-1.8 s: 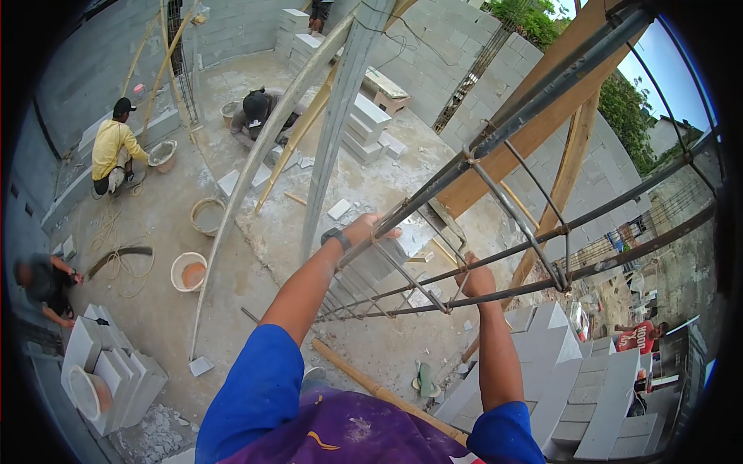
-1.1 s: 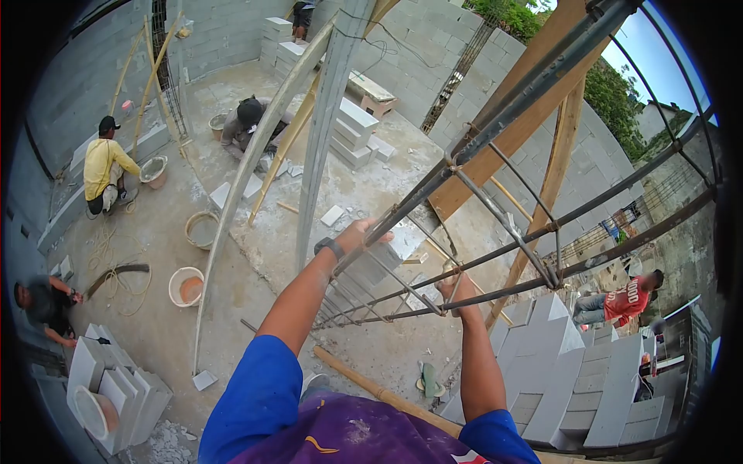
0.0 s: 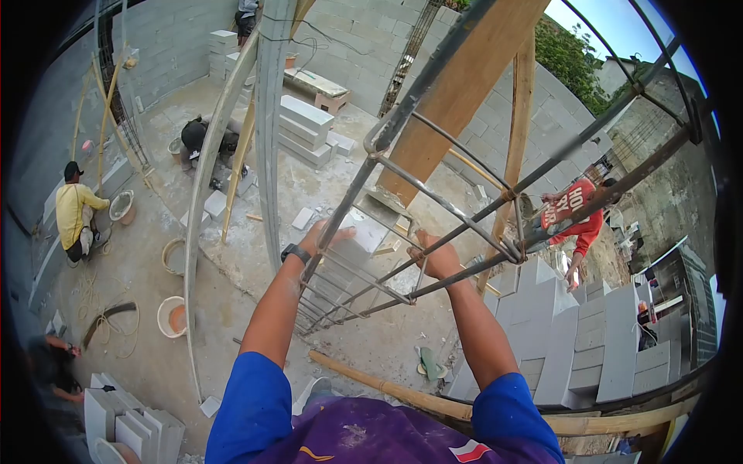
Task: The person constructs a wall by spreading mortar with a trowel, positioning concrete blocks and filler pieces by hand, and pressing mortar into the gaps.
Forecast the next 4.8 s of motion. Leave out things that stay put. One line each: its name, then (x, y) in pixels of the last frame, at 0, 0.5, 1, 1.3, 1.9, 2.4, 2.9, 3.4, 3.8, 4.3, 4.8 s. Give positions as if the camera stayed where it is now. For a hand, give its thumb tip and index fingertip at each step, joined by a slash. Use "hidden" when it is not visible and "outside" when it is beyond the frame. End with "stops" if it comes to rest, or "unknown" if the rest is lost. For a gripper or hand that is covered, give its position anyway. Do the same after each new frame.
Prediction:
steel trowel with wooden handle: (404, 223) (428, 331) (441, 367) (443, 407) (449, 446) (455, 441) (427, 419) (347, 394) (293, 427) outside outside
mortar bucket with yellow handle: (528, 209) (528, 209) (528, 209) (528, 209) (543, 337) (525, 356) (374, 448) outside outside outside hidden
left hand: (352, 232)/(344, 214) (350, 231)/(348, 219) (300, 226)/(314, 225) (271, 344)/(273, 345) (513, 331)/(502, 329) (494, 333)/(482, 340) (362, 422)/(349, 435) outside outside outside outside
right hand: (411, 250)/(420, 242) (413, 361)/(422, 360) (424, 394)/(433, 390) (431, 419)/(437, 418) (442, 458)/(446, 457) (445, 461)/(448, 458) (421, 449)/(426, 445) (374, 414)/(373, 411) (315, 434)/(316, 433) outside outside

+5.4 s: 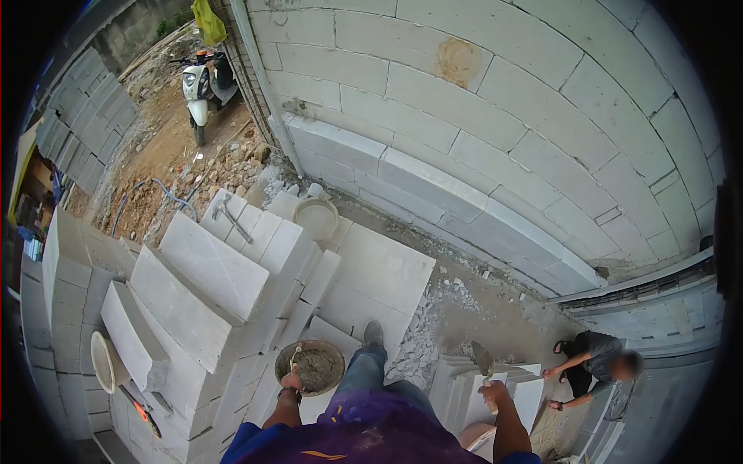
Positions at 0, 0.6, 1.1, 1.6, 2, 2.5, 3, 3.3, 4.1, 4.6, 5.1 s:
steel trowel with wooden handle: (484, 367) (469, 285) (473, 230) (438, 189) (398, 173) (335, 148) (296, 148) (290, 174) (287, 204) (299, 186) (312, 130)
mortar bucket with yellow handle: (311, 367) (348, 271) (347, 196) (288, 168) (278, 185) (282, 201) stops
left hand: (296, 362)/(295, 376) (343, 254)/(342, 272) (331, 164)/(334, 183) (280, 140)/(284, 156) (274, 167)/(279, 178) (258, 197)/(261, 203) (234, 181)/(226, 183) stops
right hand: (480, 388)/(484, 391) (469, 299)/(474, 304) (473, 241)/(476, 245) (441, 204)/(446, 207) (409, 185)/(417, 185) (344, 160)/(347, 156) (300, 151)/(304, 148) (299, 168)/(299, 168) (293, 196)/(294, 198) (299, 183)/(300, 184) (312, 132)/(312, 132)

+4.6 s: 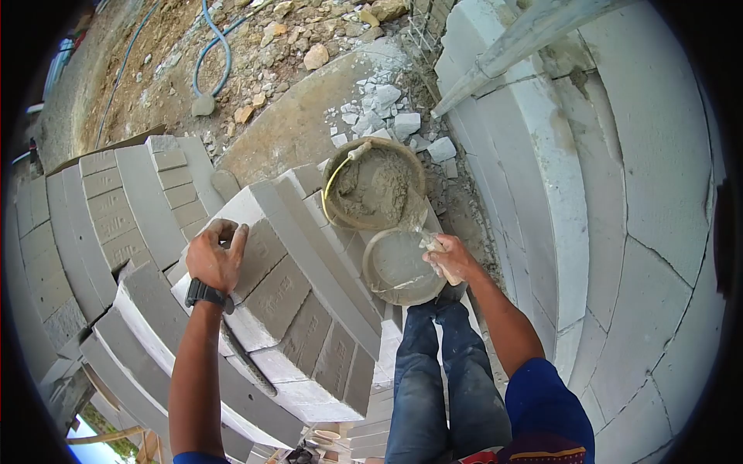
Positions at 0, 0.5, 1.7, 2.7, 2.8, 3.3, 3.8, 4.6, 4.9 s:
steel trowel with wooden handle: (420, 226) (550, 181) (428, 213) (394, 197) stops
small gray block fragment: hidden hidden hidden hidden hidden hidden (450, 179) (560, 175) (490, 209)
right hand: (424, 257)/(425, 252) (552, 247)/(550, 225) (438, 254)/(446, 239) (456, 221)/(462, 220) (452, 210)/(459, 208) (448, 175)/(456, 170) (448, 186)/(457, 183) (561, 185)/(556, 181) (487, 213)/(487, 208)

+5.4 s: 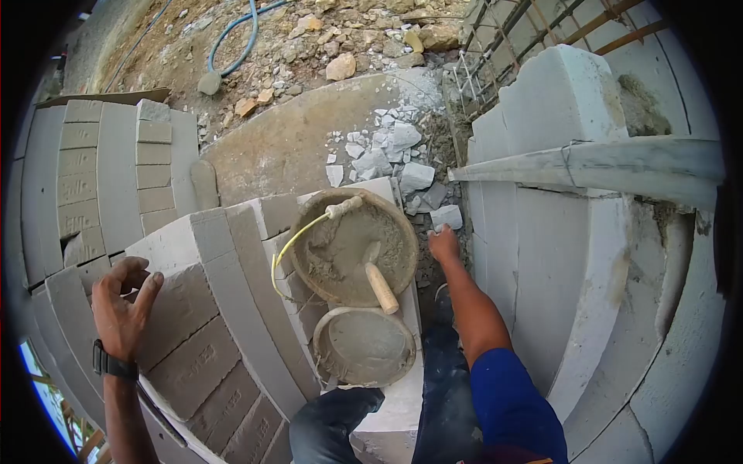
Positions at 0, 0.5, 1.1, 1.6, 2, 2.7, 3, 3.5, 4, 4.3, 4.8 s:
steel trowel with wooden handle: (374, 270) (374, 270) (374, 270) (374, 270) (374, 270) (374, 270) (374, 270) (374, 270) (374, 270) (370, 263) (363, 255)
small gray block fragment: (438, 231) (441, 222) (444, 213) (474, 313) (643, 349) (633, 339) (628, 335) (580, 400) (427, 324) hidden hidden
squarish white block fragment: (447, 217) (441, 213) (443, 243) stops
left hand: (153, 278)/(142, 268) (155, 280)/(142, 269) (151, 278)/(139, 270) (151, 285)/(136, 273) (512, 351)/(536, 304) (618, 276)/(634, 209) (621, 276)/(638, 210) (624, 276)/(644, 214) (356, 371)/(332, 340) (335, 375)/(312, 353) (343, 368)/(327, 346)
right hand: (431, 232)/(440, 230) (428, 218)/(432, 216) (425, 222)/(426, 212) (471, 330)/(491, 307) (635, 352)/(650, 339) (649, 245)/(663, 213) (621, 344)/(641, 314) (567, 405)/(587, 386) (420, 326)/(428, 309) (366, 292)/(372, 283) (362, 284)/(368, 271)

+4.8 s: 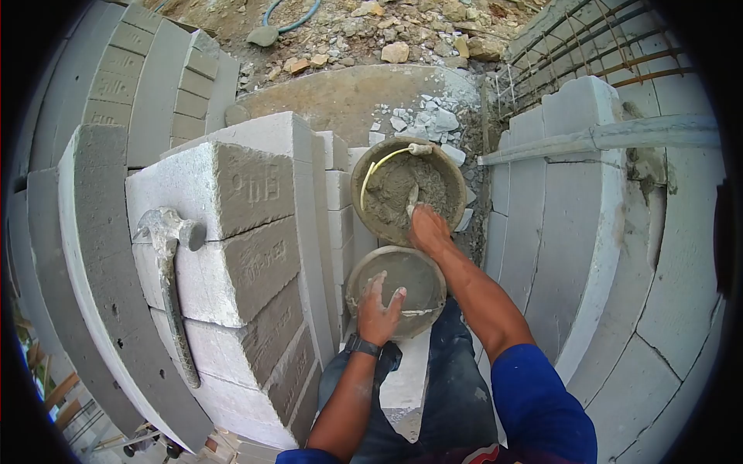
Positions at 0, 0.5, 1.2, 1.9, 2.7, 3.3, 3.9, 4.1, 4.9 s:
steel trowel with wooden handle: (413, 203) (454, 232) (645, 202) (603, 232) (432, 192) (406, 219) (501, 264) (574, 269) (619, 217)
left hand: (404, 291)/(383, 273) (408, 294)/(383, 266) (320, 253)/(311, 208) (295, 282)/(288, 234) (315, 269)/(293, 230) (315, 266)/(290, 233) (318, 275)/(288, 240) (312, 279)/(287, 249) (324, 284)/(301, 267)
right hand: (414, 225)/(420, 214) (462, 279)/(472, 258) (633, 264)/(653, 246) (587, 296)/(602, 278) (442, 211)/(442, 207) (431, 249)/(429, 242) (515, 328)/(508, 300) (577, 344)/(573, 311) (615, 251)/(634, 231)

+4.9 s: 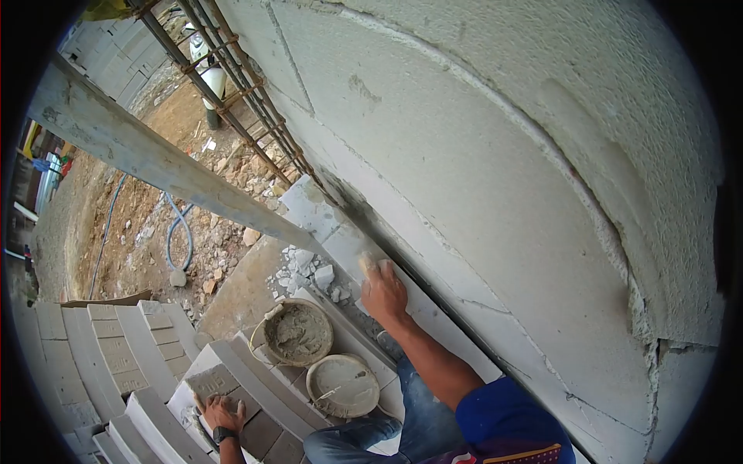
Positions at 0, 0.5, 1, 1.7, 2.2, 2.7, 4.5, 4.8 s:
steel trowel with wooden handle: (362, 255) (347, 317) (324, 315) (309, 345) (353, 329) (362, 216) (313, 331) (313, 331)
right hand: (367, 284)/(371, 255) (350, 363)/(357, 340) (319, 332)/(317, 324) (318, 360)/(322, 352) (371, 365)/(365, 350) (370, 268)/(371, 242) unknown

